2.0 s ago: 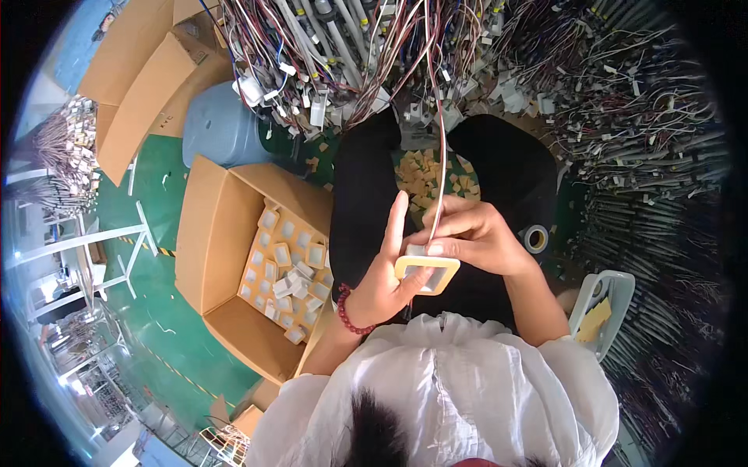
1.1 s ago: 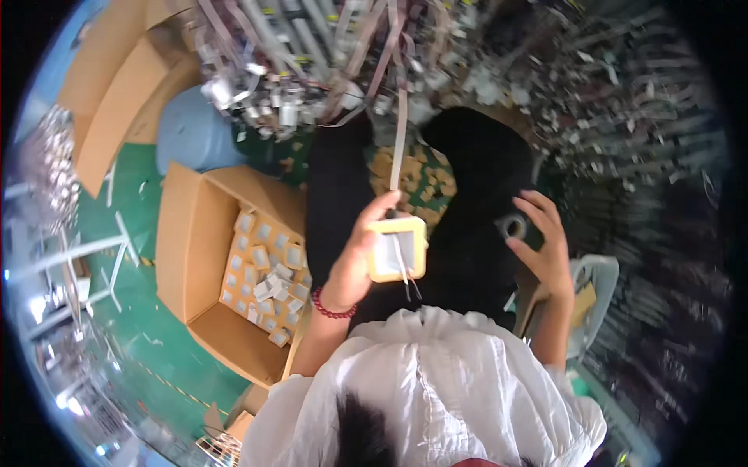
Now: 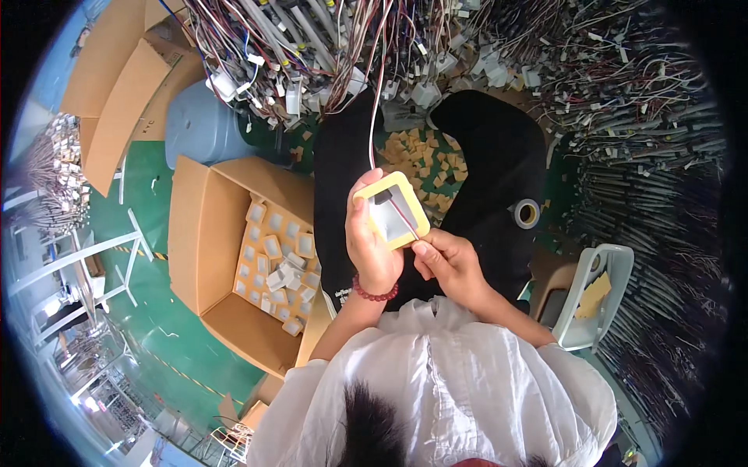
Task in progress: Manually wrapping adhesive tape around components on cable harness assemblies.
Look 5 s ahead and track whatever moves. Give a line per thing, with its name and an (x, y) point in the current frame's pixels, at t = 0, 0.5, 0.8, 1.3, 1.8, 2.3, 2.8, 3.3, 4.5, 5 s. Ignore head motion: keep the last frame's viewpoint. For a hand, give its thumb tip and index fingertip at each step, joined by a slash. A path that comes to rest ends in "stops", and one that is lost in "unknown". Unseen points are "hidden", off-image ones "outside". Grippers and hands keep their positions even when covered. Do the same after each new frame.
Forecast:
white plastic housing with yellow rim and attached wires: (393, 211) (396, 206) (386, 210) (420, 225) (400, 239) (405, 254) (399, 245) (397, 263) (401, 261) (392, 249)
gray tape roll: (526, 214) (526, 214) (526, 214) (472, 237) (477, 227) (441, 230) (438, 230) (456, 268) (425, 232) (420, 237)
left hand: (355, 199)/(373, 172) (360, 200)/(380, 170) (355, 190)/(373, 170) (454, 247)/(448, 224) (414, 267)/(397, 198) (412, 258)/(389, 155) (401, 244)/(404, 217) (405, 247)/(394, 231) (392, 250)/(377, 255) (382, 245)/(371, 254)
right hand: (414, 247)/(402, 249) (409, 250)/(405, 240) (468, 258)/(471, 222) (468, 267)/(468, 211) (486, 262)/(465, 211) (450, 264)/(415, 225) (450, 265)/(412, 195) (474, 296)/(430, 250) (440, 262)/(406, 207) (463, 180)/(419, 245)

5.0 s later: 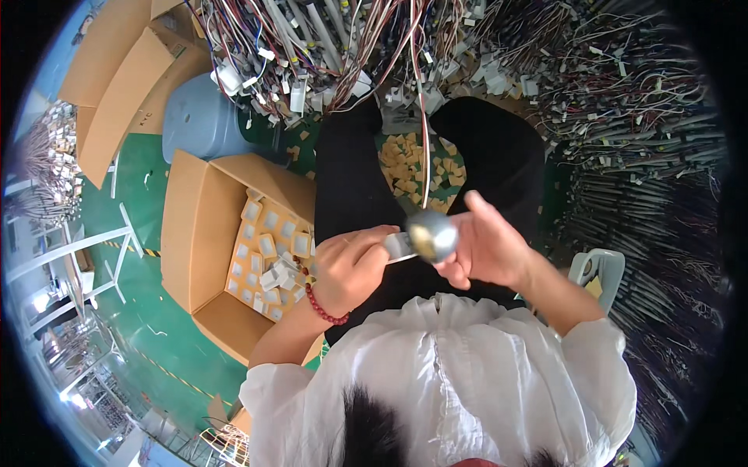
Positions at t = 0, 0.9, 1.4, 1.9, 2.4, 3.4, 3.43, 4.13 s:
white plastic housing with yellow rim and attached wires: (399, 248) (397, 272) (402, 256) (413, 191) hidden hidden hidden hidden
gray tape roll: (430, 236) (414, 226) (440, 234) (539, 202) (512, 210) (525, 208) stops
red, white and black wire strand: hidden hidden hidden hidden hidden (438, 160) (440, 167) (420, 132)
left hand: (389, 244)/(378, 253) (405, 259)/(386, 262) (382, 246)/(399, 234) (405, 190)/(403, 157) (373, 99)/(363, 100) (376, 232)/(385, 232) (378, 232)/(387, 233) (289, 219)/(284, 213)
right hand: (472, 182)/(426, 244) (435, 251)/(392, 197) (428, 247)/(417, 243) (520, 199)/(522, 192) (505, 207)/(514, 193) (382, 222)/(376, 209) (380, 225)/(374, 214) (383, 187)/(387, 199)

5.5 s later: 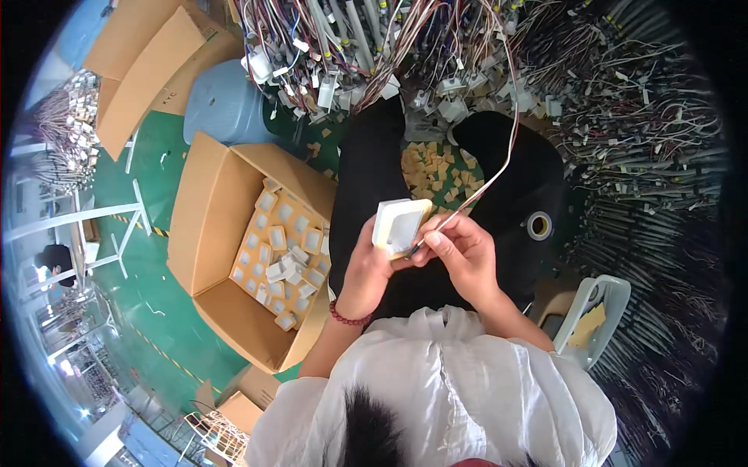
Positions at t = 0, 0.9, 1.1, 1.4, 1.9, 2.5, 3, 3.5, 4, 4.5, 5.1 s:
white plastic housing with yellow rim: (401, 226) (409, 254) (410, 258) (409, 261) (414, 265) (415, 269) (417, 267) (416, 269) (415, 255) (462, 190) (499, 181)
red, white and black wire strand: (497, 175) (524, 176) (539, 189) (541, 198) (547, 188) (551, 186) (524, 191) (492, 172) (492, 165) (495, 149) (465, 203)
left hand: (382, 245)/(390, 210) (412, 251)/(409, 227) (415, 253)/(408, 233) (419, 257)/(414, 243) (415, 257)/(416, 246) (417, 259)/(424, 248) (418, 255)/(421, 244) (409, 255)/(404, 241) (417, 256)/(419, 239) (395, 230)/(395, 224) (413, 250)/(425, 243)
right hand: (434, 234)/(427, 231) (457, 220)/(451, 216) (441, 246)/(446, 241) (438, 270)/(447, 260) (445, 268)/(450, 262) (442, 261)/(450, 259) (442, 261)/(444, 259) (436, 236)/(433, 240) (438, 233)/(427, 233) (465, 199)/(479, 164) (437, 227)/(427, 226)

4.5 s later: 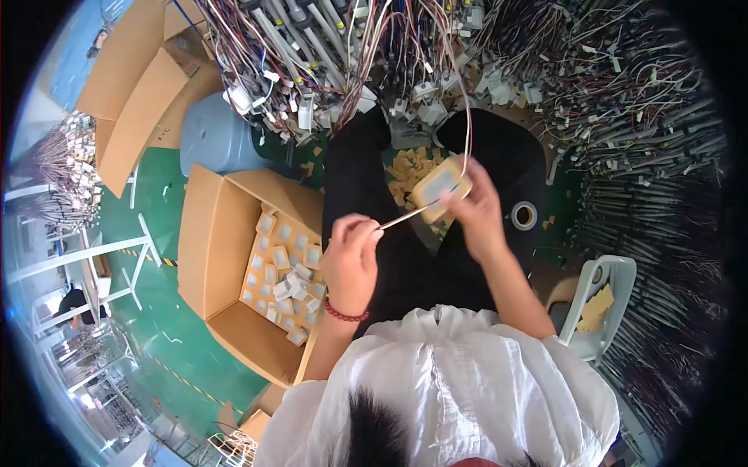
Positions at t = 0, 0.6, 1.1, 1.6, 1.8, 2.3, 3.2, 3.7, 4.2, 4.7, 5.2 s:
gray tape roll: (524, 216) (524, 216) (524, 216) (524, 216) (524, 216) (524, 216) (524, 216) (524, 216) (524, 216) (521, 214) (511, 206)
white plastic housing with yellow rim: (441, 190) (473, 176) (446, 177) (459, 178) (445, 175) (412, 179) (408, 182) (445, 182) (470, 185) (454, 178) (434, 178)
red, white and black wire strand: (467, 146) (442, 202) (433, 214) (433, 211) (431, 214) (382, 239) (383, 246) (442, 202) (459, 211) (438, 207) (423, 212)
left hand: (380, 235)/(379, 229) (397, 252)/(409, 245) (387, 248)/(405, 230) (372, 230)/(422, 209) (401, 248)/(421, 211) (359, 272)/(380, 231) (363, 283)/(382, 238) (407, 239)/(408, 233) (427, 244)/(430, 248) (419, 231)/(433, 235) (412, 233)/(425, 237)
right hand: (443, 199)/(456, 162) (417, 228)/(408, 228) (419, 232)/(418, 237) (410, 233)/(414, 239) (407, 235)/(414, 235) (404, 233)/(385, 218) (411, 238)/(407, 234) (429, 245)/(439, 241) (463, 240)/(464, 229) (520, 228)/(520, 194) (503, 220)/(513, 191)

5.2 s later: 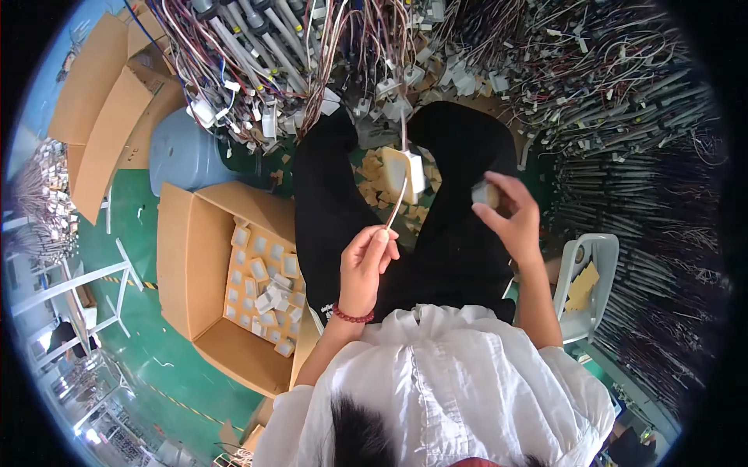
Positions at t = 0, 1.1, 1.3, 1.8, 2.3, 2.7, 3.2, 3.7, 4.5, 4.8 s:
gray tape roll: (485, 195) (502, 192) stops
white plastic housing with yellow rim: (403, 175) (408, 165) (416, 165) (409, 165) (418, 168) (388, 172) (403, 170) stops
red, white and black wire strand: (395, 210) (390, 194) (396, 192) (391, 193) (407, 201) (389, 211) (395, 211) (402, 211) (404, 210) (411, 210)
dark adhesive foam pad: hidden hidden hidden (578, 285) (519, 239) (397, 232) (405, 240) (406, 243) (413, 229) (414, 222)
left hand: (387, 233)/(399, 236) (379, 222)/(388, 228) (381, 221)/(390, 227) (378, 220)/(386, 228) (392, 226)/(405, 229) (375, 236)/(392, 236) (381, 233)/(398, 237) (385, 234)/(402, 239) (390, 234)/(404, 236) (394, 238)/(407, 240)
right hand: (478, 210)/(485, 180) (564, 282)/(570, 273) (554, 285)/(564, 277) (574, 281)/(576, 278) (520, 243)/(526, 229) (409, 242)/(408, 229) (422, 241)/(416, 231) (421, 246)/(414, 243) (418, 229)/(418, 235) (415, 229)/(416, 231)

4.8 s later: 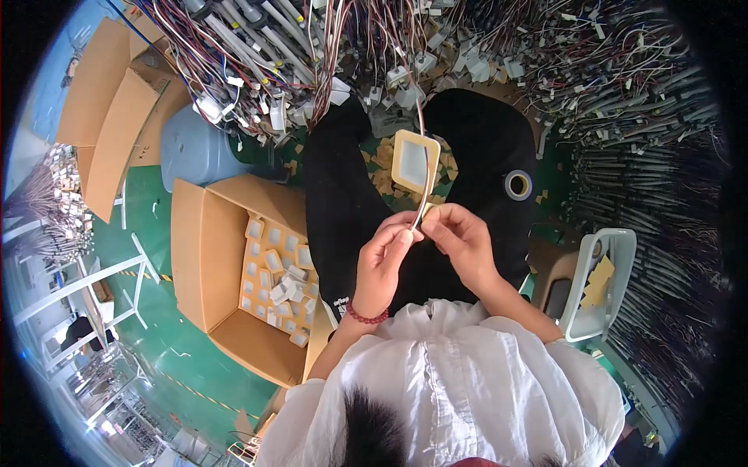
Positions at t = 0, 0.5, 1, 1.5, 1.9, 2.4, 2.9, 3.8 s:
white plastic housing with yellow rim: (415, 162) (394, 158) (398, 156) (398, 154) (404, 151) (413, 154) (421, 154) (423, 189)
red, white and black wire strand: (422, 204) (388, 196) (399, 197) (411, 191) (412, 190) (421, 193) (425, 190) (420, 179)
dark adhesive foam pad: (425, 217) (404, 215) (430, 199) (411, 198) (406, 201) (416, 208) (422, 214) (445, 211)
yellow backing paper: (430, 210) (447, 206) hidden hidden hidden hidden hidden hidden
left hand: (404, 233)/(418, 235) (376, 219)/(392, 223) (390, 222)/(405, 219) (405, 217)/(415, 214) (406, 216)/(414, 213) (412, 225)/(424, 225) (423, 231)/(424, 225) (411, 175)/(426, 155)
right hand: (426, 224)/(427, 226) (455, 208)/(456, 202) (438, 198)/(433, 200) (426, 198)/(417, 199) (426, 200)/(417, 201) (437, 203)/(409, 205) (428, 211)/(409, 207) (447, 214)/(449, 215)

